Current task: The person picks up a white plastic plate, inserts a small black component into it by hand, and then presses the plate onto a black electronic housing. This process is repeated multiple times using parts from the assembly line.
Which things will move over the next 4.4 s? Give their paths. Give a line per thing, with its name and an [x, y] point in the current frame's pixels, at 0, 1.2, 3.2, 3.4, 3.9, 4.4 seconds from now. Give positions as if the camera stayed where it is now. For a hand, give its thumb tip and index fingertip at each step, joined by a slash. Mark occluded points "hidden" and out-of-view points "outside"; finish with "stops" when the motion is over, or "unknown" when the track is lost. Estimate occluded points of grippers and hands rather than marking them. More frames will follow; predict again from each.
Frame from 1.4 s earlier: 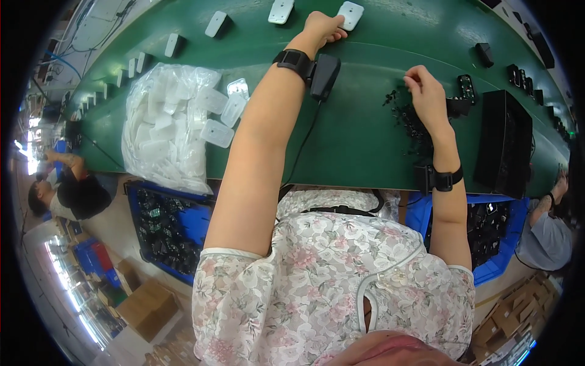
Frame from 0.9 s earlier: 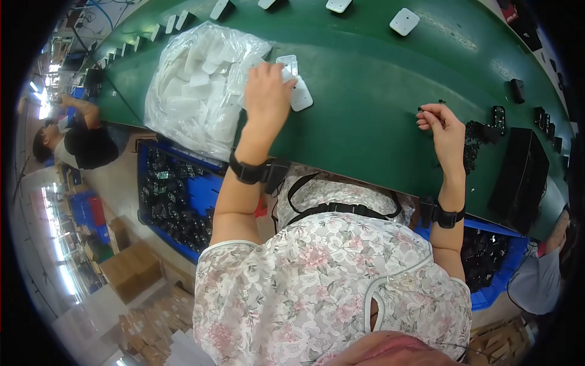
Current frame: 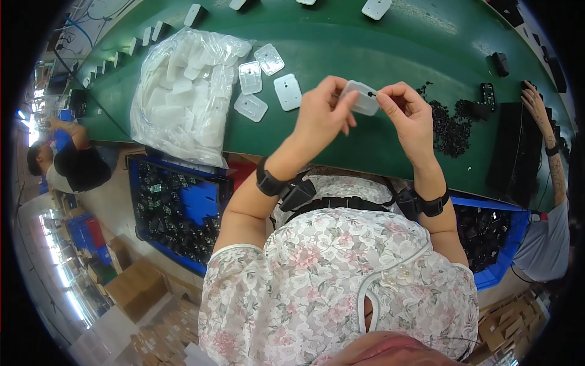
white plastic plate: [360, 98] [377, 103] [367, 87] [374, 86] hidden hidden
black electronic housing: [500, 64] [500, 64] [477, 58] [430, 59] [377, 83] [387, 82]
left hand: [353, 93]/[352, 92] [369, 104]/[365, 100] [358, 98]/[366, 72] [361, 95]/[371, 67] [345, 90]/[366, 73] [361, 98]/[372, 75]
right hand: [381, 96]/[380, 97] [381, 109]/[388, 95] [470, 63]/[473, 50] [430, 69]/[427, 41] [381, 93]/[380, 74] [379, 87]/[380, 66]

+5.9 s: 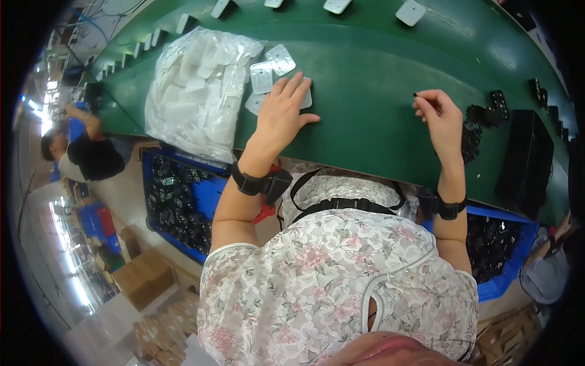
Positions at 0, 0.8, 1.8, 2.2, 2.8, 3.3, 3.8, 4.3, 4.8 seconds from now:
white plastic plate: [301, 95] [390, 115] [402, 102] [396, 104] [399, 107] [395, 111] [407, 112] [357, 76] [371, 74]
black electronic housing: [489, 117] [489, 117] [489, 117] [489, 117] [489, 117] [489, 117] [489, 117] [491, 118] [435, 72]
small black component: [415, 94] [395, 82] [396, 110] [397, 112] [390, 113] [388, 115] [392, 111] [348, 72] [365, 69]
left hand: [308, 110]/[304, 77] [384, 121]/[388, 109] [383, 115]/[385, 85] [381, 113]/[382, 101] [384, 120]/[385, 114] [383, 118]/[380, 117] [380, 110]/[381, 101] [342, 57]/[341, 57] [365, 92]/[360, 63]
right hand: [420, 99]/[417, 95] [398, 90]/[402, 92] [402, 115]/[402, 113] [403, 120]/[404, 119] [401, 116]/[404, 117] [405, 115]/[414, 110] [400, 118]/[407, 110] [493, 128]/[495, 108] [440, 70]/[443, 55]

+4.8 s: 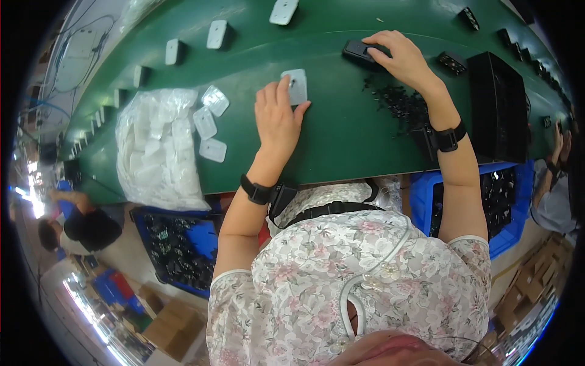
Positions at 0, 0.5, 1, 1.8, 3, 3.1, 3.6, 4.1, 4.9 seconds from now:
white plastic plate: [293, 87] [303, 89] hidden hidden [290, 11] stops
white plastic plate: [215, 101] [215, 101] [215, 101] [215, 101] [215, 101] [215, 101] [231, 87] [251, 105] [297, 137]
black electronic housing: [364, 54] [329, 63] [309, 84] [312, 88] hidden hidden hidden hidden hidden
small black component: [292, 81] [313, 84] hidden hidden hidden hidden hidden hidden hidden
small black component: hidden hidden hidden hidden hidden hidden [333, 90] [302, 101] [304, 124]
left hand: [302, 102]/[285, 77] [300, 96]/[298, 70] [282, 99]/[297, 76] [297, 105]/[304, 80] [296, 42]/[288, 41] [256, 69]/[248, 62] [238, 85]/[215, 77] [259, 96]/[256, 90] [300, 125]/[301, 121]
right hand: [368, 50]/[366, 33] [340, 70]/[332, 48] [318, 90]/[307, 74] [321, 91]/[310, 74] [374, 67]/[371, 60] [370, 69]/[365, 62] [336, 85]/[328, 81] [310, 99]/[304, 82] [312, 123]/[313, 119]

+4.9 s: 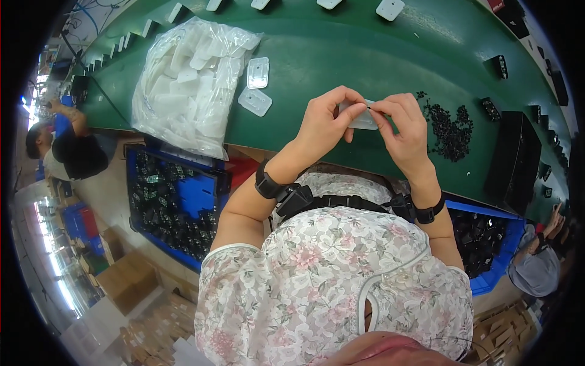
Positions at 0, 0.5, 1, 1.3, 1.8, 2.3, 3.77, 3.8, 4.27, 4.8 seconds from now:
white plastic plate: [359, 115] [372, 102] [367, 99] [375, 109] [388, 100] [350, 87] hidden hidden hidden [394, 64]
black electronic housing: [499, 67] [499, 67] [499, 67] [499, 67] [499, 67] hidden [374, 84] [374, 83] [377, 85] [402, 60]
small black component: [368, 107] [365, 105] [365, 104] [371, 101] [379, 96] [349, 84] hidden hidden hidden hidden
left hand: [361, 107]/[362, 104] [359, 111]/[359, 96] [358, 105]/[354, 100] [365, 111]/[363, 105] [368, 94]/[371, 83] [348, 72]/[349, 62] [346, 87]/[368, 71] [345, 87]/[368, 71] [347, 97]/[365, 74] [388, 65]/[387, 55]
right hand: [376, 110]/[379, 106] [376, 110]/[380, 111] [372, 111]/[381, 106] [379, 113]/[386, 99] [388, 104]/[396, 97] [472, 47]/[486, 47] [382, 97]/[379, 75] [382, 96]/[379, 75] [375, 96]/[373, 75] [395, 68]/[396, 54]

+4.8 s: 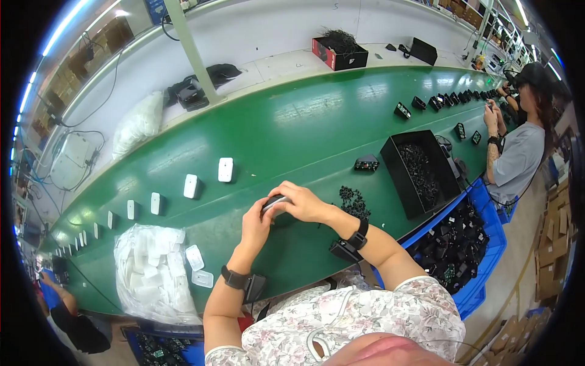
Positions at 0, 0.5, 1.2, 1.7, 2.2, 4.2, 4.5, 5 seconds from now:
white plastic plate: [274, 203] [282, 154] [264, 160] stops
white plastic plate: [194, 257] [194, 257] [194, 257] [194, 257] [197, 253] [272, 234] stops
black electronic housing: [272, 200] [286, 163] [266, 167] stops
left hand: [272, 206]/[268, 198] [276, 153]/[277, 159] [270, 165]/[258, 163] [248, 258]/[241, 256] [200, 256]/[191, 244] [272, 241]/[260, 223] [269, 239]/[264, 225] [274, 241]/[268, 228]
right hand: [274, 207]/[271, 195] [330, 215]/[331, 195] [334, 209]/[335, 205] [332, 197]/[332, 193] [324, 206]/[321, 204] [284, 231]/[286, 231] stops

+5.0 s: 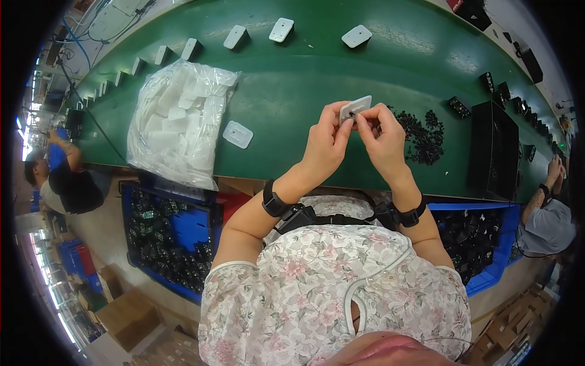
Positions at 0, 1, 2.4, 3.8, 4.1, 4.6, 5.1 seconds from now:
white plastic plate: [356, 109] [360, 124] [345, 103] hidden hidden [346, 87] [384, 88]
black electronic housing: [459, 107] [459, 107] [423, 85] [344, 96] [342, 104] [351, 79] [380, 79]
small black component: [352, 114] hidden [348, 103] hidden hidden hidden hidden
left hand: [349, 121]/[349, 104] [351, 126]/[354, 117] [333, 111]/[341, 92] [320, 111]/[341, 91] [329, 122]/[339, 96] [341, 85]/[340, 75] [378, 86]/[376, 81]
right hand: [359, 117]/[363, 120] [358, 130]/[367, 124] [421, 87]/[428, 77] [350, 110]/[347, 91] [347, 114]/[346, 97] [350, 83]/[349, 71] [396, 79]/[387, 77]

